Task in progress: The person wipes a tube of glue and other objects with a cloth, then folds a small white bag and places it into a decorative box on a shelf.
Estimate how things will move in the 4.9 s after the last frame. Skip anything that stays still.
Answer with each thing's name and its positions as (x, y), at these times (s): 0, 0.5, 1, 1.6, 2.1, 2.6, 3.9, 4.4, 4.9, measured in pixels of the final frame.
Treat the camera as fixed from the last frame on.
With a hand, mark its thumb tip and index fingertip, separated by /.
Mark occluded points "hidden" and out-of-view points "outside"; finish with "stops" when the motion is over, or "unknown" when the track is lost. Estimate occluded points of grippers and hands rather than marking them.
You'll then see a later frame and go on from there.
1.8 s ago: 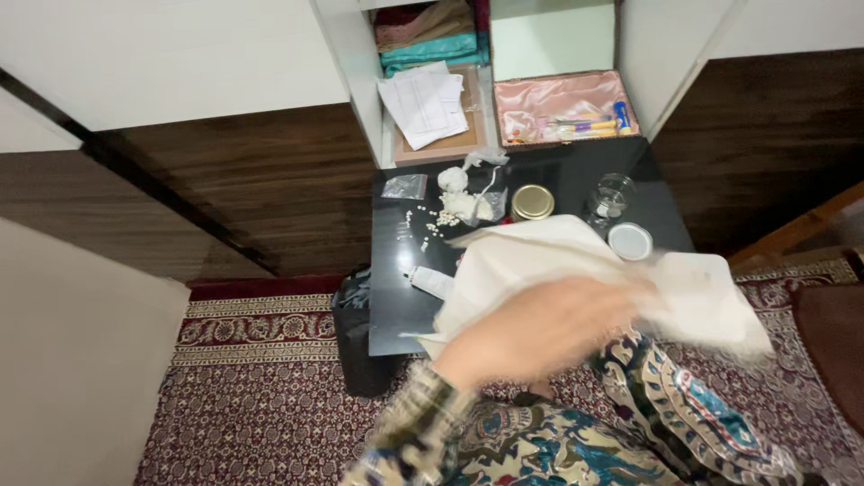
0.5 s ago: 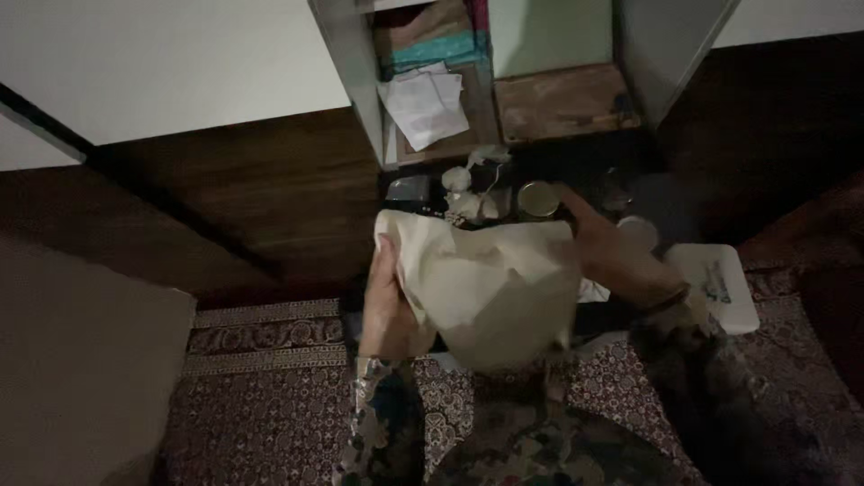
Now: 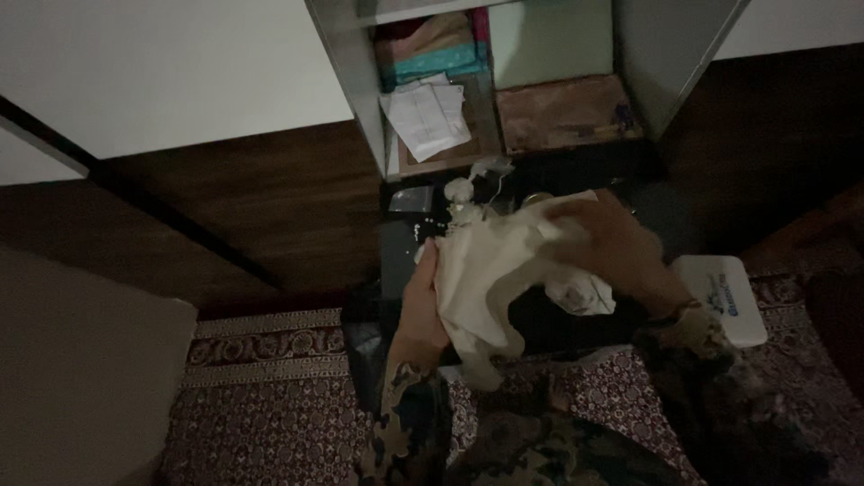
cream cloth bag with lettering: (497, 270) (520, 258) (519, 262) (566, 260) (583, 221) (581, 218) (514, 208) (502, 225) (501, 223)
left hand: (430, 242)/(470, 241) (426, 217)/(462, 224) (460, 195)/(495, 204) (504, 186)/(536, 186) (522, 151)/(546, 146) (494, 135)/(542, 120) (343, 217)/(335, 192) (330, 208)/(324, 200) (330, 206)/(321, 202)
right hand: (551, 242)/(553, 215) (649, 206)/(640, 199) (620, 203)/(629, 181) (669, 188)/(666, 179) (644, 246)/(642, 248) (677, 218)/(636, 217) (705, 131)/(693, 110) (674, 143)/(681, 129) (684, 145)/(684, 128)

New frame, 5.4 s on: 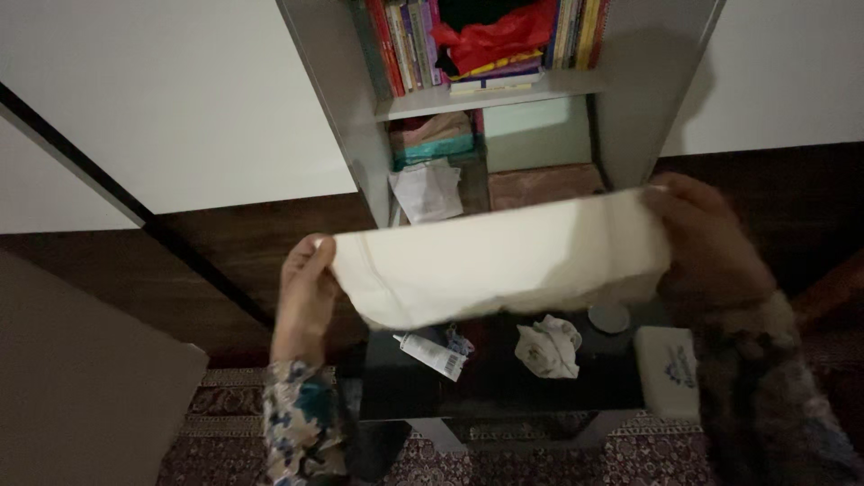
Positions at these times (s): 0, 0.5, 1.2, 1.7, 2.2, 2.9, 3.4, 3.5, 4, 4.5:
cream cloth bag with lettering: (497, 259) (474, 262) (399, 267) (409, 308) (441, 285) (433, 290) (411, 272) (410, 277) (402, 308) (385, 305)
left hand: (337, 245)/(342, 250) (464, 228)/(466, 232) (377, 243)/(382, 236) (329, 254)/(323, 234) (372, 320)/(430, 317) (355, 301)/(376, 289) (390, 275)/(422, 255) (360, 275)/(411, 259) (338, 285)/(380, 264) (300, 288)/(347, 272)
right hand: (650, 192)/(641, 202) (480, 237)/(476, 237) (411, 241)/(400, 224) (402, 261)/(404, 261) (442, 220)/(430, 226) (457, 226)/(447, 230) (409, 294)/(400, 287) (399, 314)/(386, 294) (469, 230)/(468, 211) (468, 257)/(457, 224)

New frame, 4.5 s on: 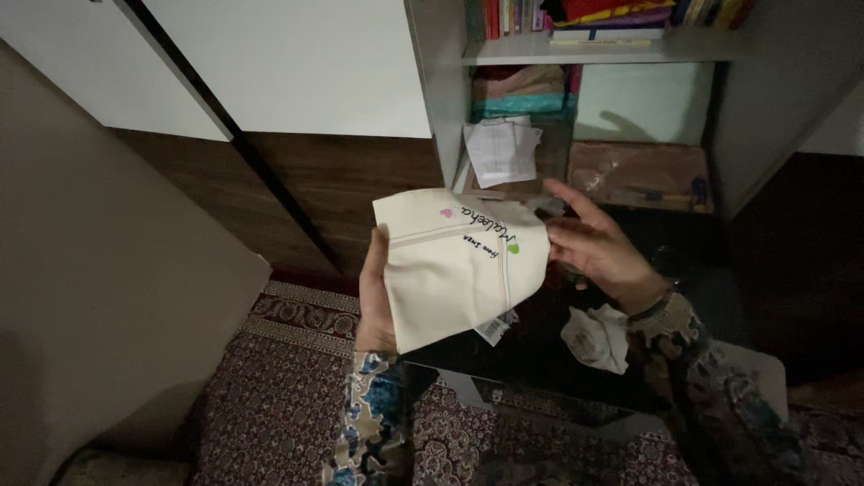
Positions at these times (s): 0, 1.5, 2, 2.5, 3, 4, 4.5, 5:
cream cloth bag with lettering: (456, 263) (493, 224) (433, 235) (354, 271) (324, 305) (342, 352) (335, 300) (348, 317)
left hand: (376, 231)/(423, 223) (429, 217)/(422, 198) (365, 235)/(360, 218) (273, 283)/(257, 268) (244, 338)/(237, 329) (318, 365)/(350, 322) (348, 312)/(370, 294) (325, 318)/(321, 308)
right hand: (555, 231)/(548, 191) (555, 212)/(554, 183) (491, 211)/(491, 188) (408, 224)/(398, 208) (369, 261)/(364, 245) (334, 283)/(329, 268) (359, 304)/(338, 316) (354, 273)/(338, 291)

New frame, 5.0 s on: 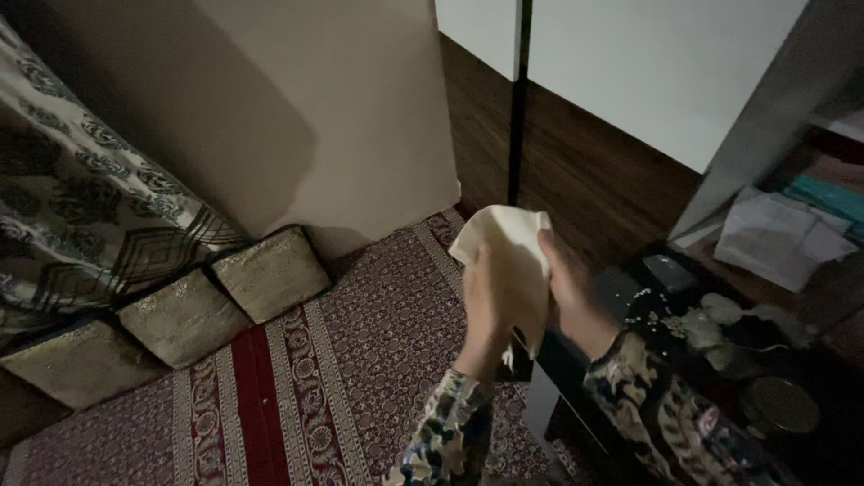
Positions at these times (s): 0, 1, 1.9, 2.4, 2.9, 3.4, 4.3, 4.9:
cream cloth bag with lettering: (513, 263) (483, 264) (520, 278) (496, 282) (422, 268) (386, 304) (233, 417) (170, 436)
left hand: (498, 249)/(497, 241) (470, 258)/(490, 250) (518, 268)/(535, 242) (414, 245)/(463, 224) (368, 270)/(415, 233) (342, 288)/(361, 253) (81, 447)/(115, 376) outside/(68, 432)
right hand: (546, 233)/(519, 239) (480, 268)/(480, 246) (536, 284)/(545, 226) (530, 314)/(523, 287) (420, 306)/(425, 285) (395, 295)/(396, 288) (281, 423)/(278, 408) (245, 471)/(239, 439)

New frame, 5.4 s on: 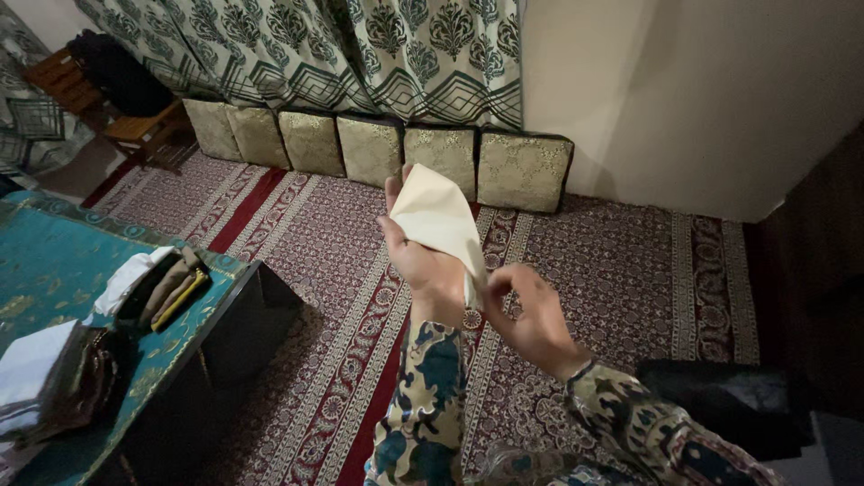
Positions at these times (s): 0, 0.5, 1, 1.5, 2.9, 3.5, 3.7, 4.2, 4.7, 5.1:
cream cloth bag with lettering: (439, 223) (497, 272) (549, 231) (745, 309) outside hidden hidden hidden hidden hidden
left hand: (378, 217)/(391, 175) (468, 196)/(484, 162) (512, 257)/(507, 243) (695, 243)/(693, 245) outside unknown
right hand: (478, 298)/(487, 287) (499, 238)/(520, 188) (583, 185)/(587, 170) outside/(837, 319) unknown

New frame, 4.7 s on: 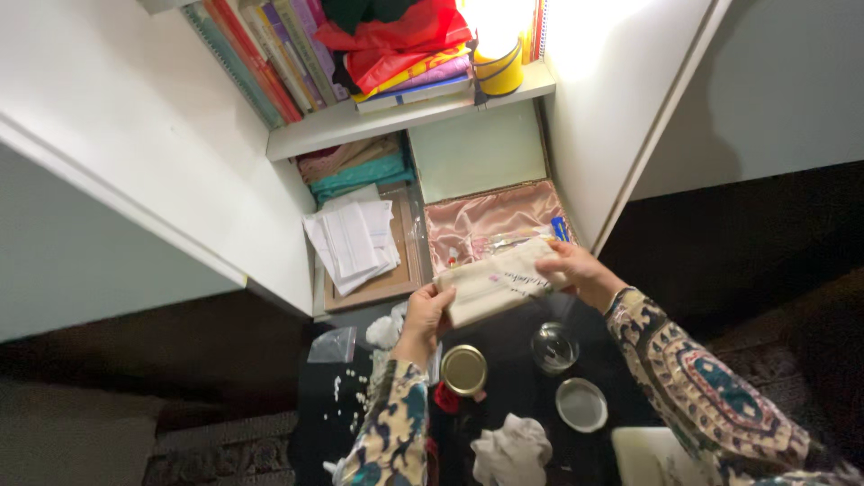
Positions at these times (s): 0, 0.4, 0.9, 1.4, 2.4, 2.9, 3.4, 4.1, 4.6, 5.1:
cream cloth bag with lettering: (499, 281) (514, 237) (504, 212) (499, 200) (507, 203) (507, 202) (507, 218) stops
left hand: (454, 287)/(457, 281) (468, 242)/(455, 233) (469, 221)/(469, 208) (467, 210)/(468, 197) (485, 217)/(484, 203) (487, 212)/(488, 199) (491, 246)/(488, 243) (423, 323)/(431, 319) (394, 385)/(404, 383) (393, 399)/(406, 397)
right hand: (536, 264)/(528, 250) (554, 218)/(563, 206) (539, 206)/(538, 196) (536, 203)/(530, 187) (527, 204)/(522, 190) (531, 201)/(525, 191) (509, 247)/(513, 232) (474, 379)/(474, 353) (495, 464)/(480, 426) (458, 405)/(453, 357)

